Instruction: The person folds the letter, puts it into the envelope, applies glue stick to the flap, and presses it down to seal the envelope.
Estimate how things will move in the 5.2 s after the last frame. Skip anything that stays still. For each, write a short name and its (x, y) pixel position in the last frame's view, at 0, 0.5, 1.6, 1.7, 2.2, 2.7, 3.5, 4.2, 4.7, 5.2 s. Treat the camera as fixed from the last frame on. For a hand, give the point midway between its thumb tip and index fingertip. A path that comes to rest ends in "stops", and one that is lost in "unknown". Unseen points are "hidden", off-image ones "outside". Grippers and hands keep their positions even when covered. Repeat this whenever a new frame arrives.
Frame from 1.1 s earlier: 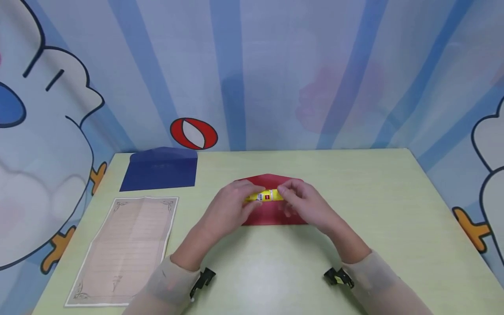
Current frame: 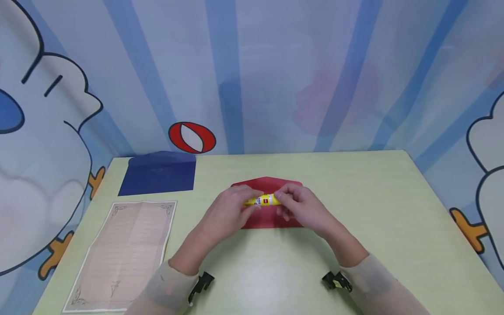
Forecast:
yellow glue stick: (259, 201) (257, 200) (256, 195) (255, 193) (251, 188) (250, 186) (250, 186) (251, 181) (254, 186) (254, 186)
yellow glue stick cap: (276, 199) (275, 198) (282, 193) (284, 191) (304, 182) (338, 187) (345, 189) stops
left hand: (260, 200) (259, 200) (256, 196) (255, 194) (253, 187) (253, 186) (250, 182) (249, 178) (252, 181) (252, 182)
right hand: (272, 196) (271, 196) (278, 192) (280, 190) (298, 181) (328, 185) (333, 180) (267, 188) stops

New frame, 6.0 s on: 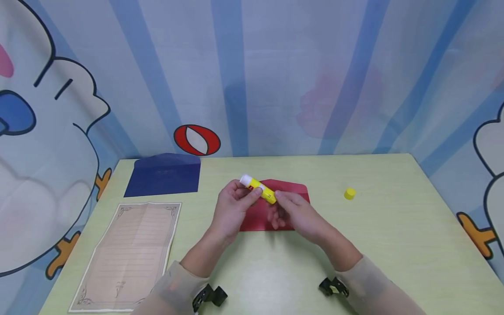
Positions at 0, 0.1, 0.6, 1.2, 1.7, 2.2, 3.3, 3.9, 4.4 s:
yellow glue stick: (258, 189) (258, 188) (258, 187) (259, 188) (259, 188) (258, 188) (282, 173) (287, 189) (284, 198)
left hand: (257, 185) (257, 184) (256, 184) (257, 184) (257, 184) (257, 184) (249, 185) (248, 207) (246, 211)
right hand: (269, 197) (268, 194) (267, 195) (267, 194) (267, 196) (266, 195) (284, 176) (283, 186) (279, 197)

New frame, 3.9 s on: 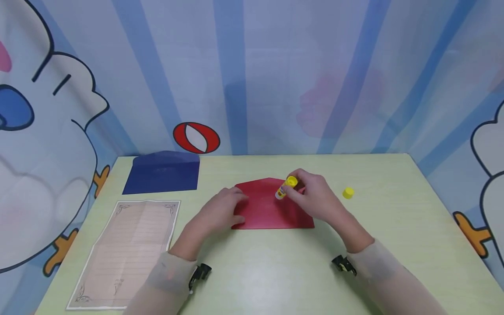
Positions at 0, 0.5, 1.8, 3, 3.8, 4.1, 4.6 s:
yellow glue stick: (286, 187) (283, 196) (283, 198) (286, 197) (267, 198) (281, 197) (277, 198)
right hand: (282, 184) (278, 196) (278, 198) (280, 198) (264, 199) (276, 198) (272, 198)

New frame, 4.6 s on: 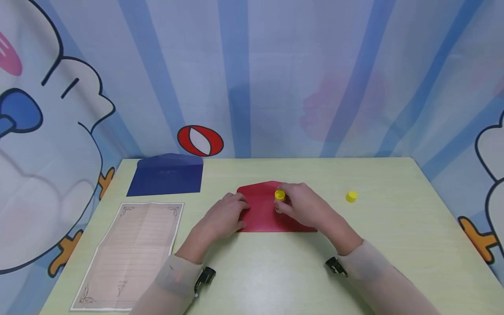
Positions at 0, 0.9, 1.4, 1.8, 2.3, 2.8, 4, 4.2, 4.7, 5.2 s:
yellow glue stick: (280, 201) (277, 185) (283, 175) (273, 180) (262, 185) (256, 184) stops
left hand: (248, 213) (248, 212) (252, 196) (261, 186) (262, 183) (256, 179) stops
right hand: (275, 201) (276, 181) (286, 174) (278, 181) (268, 187) (265, 188) stops

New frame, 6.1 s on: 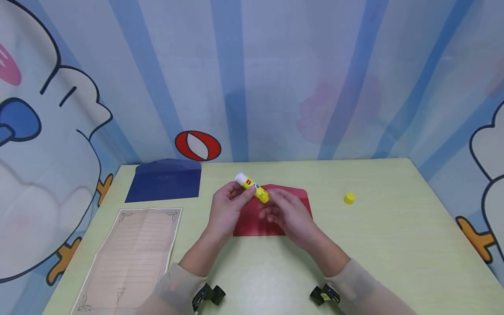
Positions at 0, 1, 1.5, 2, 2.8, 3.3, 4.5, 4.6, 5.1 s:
yellow glue stick: (253, 188) (253, 188) (254, 188) (253, 188) (248, 186) (245, 185) (249, 192) (250, 193) (256, 199)
yellow glue stick cap: (350, 199) (350, 199) (350, 199) (350, 199) (350, 199) hidden (322, 188) (313, 187) (280, 194)
left hand: (253, 183) (253, 183) (253, 184) (253, 184) (250, 181) (247, 179) (252, 190) (253, 191) (257, 196)
right hand: (263, 191) (262, 193) (263, 195) (263, 193) (281, 182) (318, 179) (315, 188) (306, 187) (277, 192)

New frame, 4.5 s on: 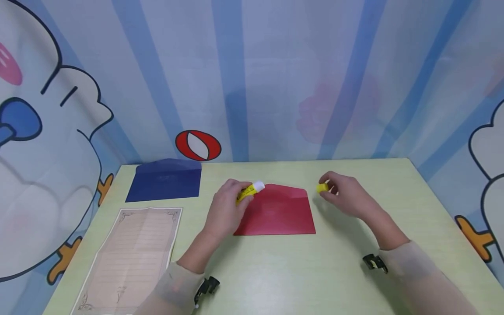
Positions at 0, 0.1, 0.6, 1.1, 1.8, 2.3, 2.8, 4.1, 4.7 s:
yellow glue stick: (249, 192) (250, 193) (256, 198) stops
yellow glue stick cap: (322, 187) (313, 187) (280, 193) (276, 195) (274, 197) stops
left hand: (252, 189) (254, 191) (258, 196) stops
right hand: (315, 188) (306, 187) (277, 192) (274, 195) (271, 196) stops

